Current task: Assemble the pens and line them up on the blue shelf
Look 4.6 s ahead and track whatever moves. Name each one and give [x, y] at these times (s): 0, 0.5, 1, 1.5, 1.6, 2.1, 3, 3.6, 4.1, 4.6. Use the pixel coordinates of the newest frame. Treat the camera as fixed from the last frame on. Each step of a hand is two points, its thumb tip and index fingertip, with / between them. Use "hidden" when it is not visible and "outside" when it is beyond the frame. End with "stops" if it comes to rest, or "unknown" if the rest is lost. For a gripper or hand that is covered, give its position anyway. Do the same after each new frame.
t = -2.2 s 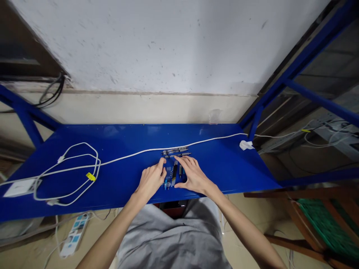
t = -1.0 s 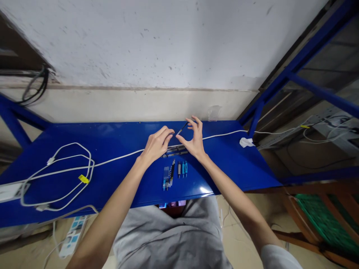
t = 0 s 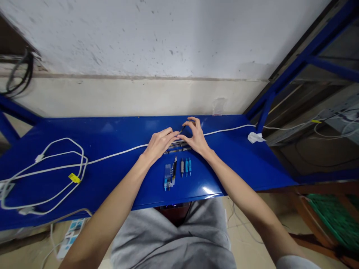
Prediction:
thin pen ink refill: [182, 130] [181, 132] [180, 135] [176, 138] [177, 139] [177, 140] [176, 141] [177, 136] [174, 132] [174, 132]
left hand: [178, 138]/[180, 132] [177, 136]/[177, 135] [175, 140]/[179, 136] [175, 139]/[177, 137] [175, 139]/[177, 138] [176, 140]/[179, 140] [175, 142]/[180, 139] [170, 139]/[173, 143] [168, 136]/[172, 141] [168, 136]/[171, 140]
right hand: [177, 136]/[182, 128] [189, 127]/[184, 125] [178, 137]/[179, 138] [181, 136]/[179, 137] [180, 137]/[179, 139] [180, 138]/[179, 140] [177, 138]/[179, 142] [179, 145]/[180, 146] [172, 163]/[171, 168] [172, 164]/[172, 168]

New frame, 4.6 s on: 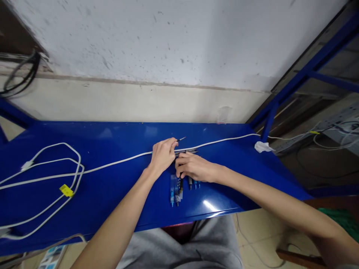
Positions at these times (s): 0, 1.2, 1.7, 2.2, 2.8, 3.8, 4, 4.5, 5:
thin pen ink refill: [181, 139] [180, 140] [179, 141] [180, 140] [182, 147] hidden hidden hidden [182, 145]
blue pen grip with tip: [199, 184] [199, 184] [199, 184] [199, 184] [199, 184] [199, 184] [199, 184] [199, 184] [202, 139]
left hand: [175, 143]/[178, 147] [175, 143]/[177, 148] [174, 144]/[177, 148] [174, 144]/[178, 145] [175, 147]/[180, 149] [185, 151]/[184, 155] [183, 149]/[186, 145] [179, 146]/[182, 147] [179, 146]/[181, 148]
right hand: [180, 174]/[179, 178] [183, 171]/[184, 179] [183, 171]/[185, 179] [190, 139]/[188, 141] [188, 144]/[186, 146] [187, 150]/[188, 157] [190, 146]/[189, 152] [195, 197]/[191, 171] [205, 137]/[196, 139]

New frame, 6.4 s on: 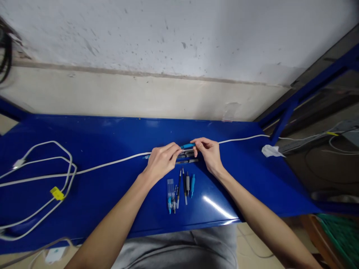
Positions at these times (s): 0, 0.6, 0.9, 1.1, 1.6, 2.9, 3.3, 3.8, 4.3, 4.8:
clear pen barrel with blue clicker: [160, 153] [163, 151] [163, 152] [164, 152] [165, 151] [164, 151] [170, 150] [173, 151] [173, 153] [179, 156]
left hand: [181, 150]/[181, 153] [178, 148]/[180, 150] [180, 148]/[182, 150] [179, 148]/[182, 151] [181, 149]/[181, 152] [178, 156]/[197, 144] [180, 150]/[179, 149] [182, 150]/[183, 149] [183, 151]/[186, 151] [188, 159]/[186, 158]
right hand: [195, 140]/[191, 143] [193, 141]/[192, 143] [195, 141]/[193, 143] [194, 141]/[192, 143] [194, 141]/[192, 144] [185, 151]/[184, 157] [187, 150]/[185, 149] [187, 150]/[188, 152] [190, 149]/[190, 152] [192, 150]/[198, 159]

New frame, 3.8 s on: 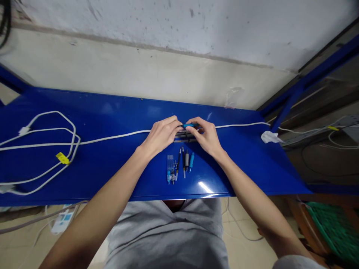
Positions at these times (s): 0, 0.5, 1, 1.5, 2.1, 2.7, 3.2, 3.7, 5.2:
clear pen barrel with blue clicker: [174, 128] [175, 129] [180, 132] [178, 143] stops
blue pen grip with tip: [188, 126] [188, 127] [193, 132] [193, 143] [193, 142] [191, 145] [190, 142] [192, 142] hidden
left hand: [183, 127]/[184, 128] [184, 127]/[187, 128] [189, 134]/[186, 135] [177, 144]/[178, 145] [177, 143]/[177, 144] [177, 146]/[176, 147] [175, 146]/[177, 143] [174, 145]/[176, 141] [170, 150]/[163, 155]
right hand: [188, 125]/[189, 130] [191, 125]/[191, 129] [193, 125]/[198, 136] [192, 145]/[193, 143] [192, 145]/[191, 143] [192, 145]/[191, 143] [192, 144]/[190, 142] [192, 144]/[190, 141] [182, 154]/[184, 153]

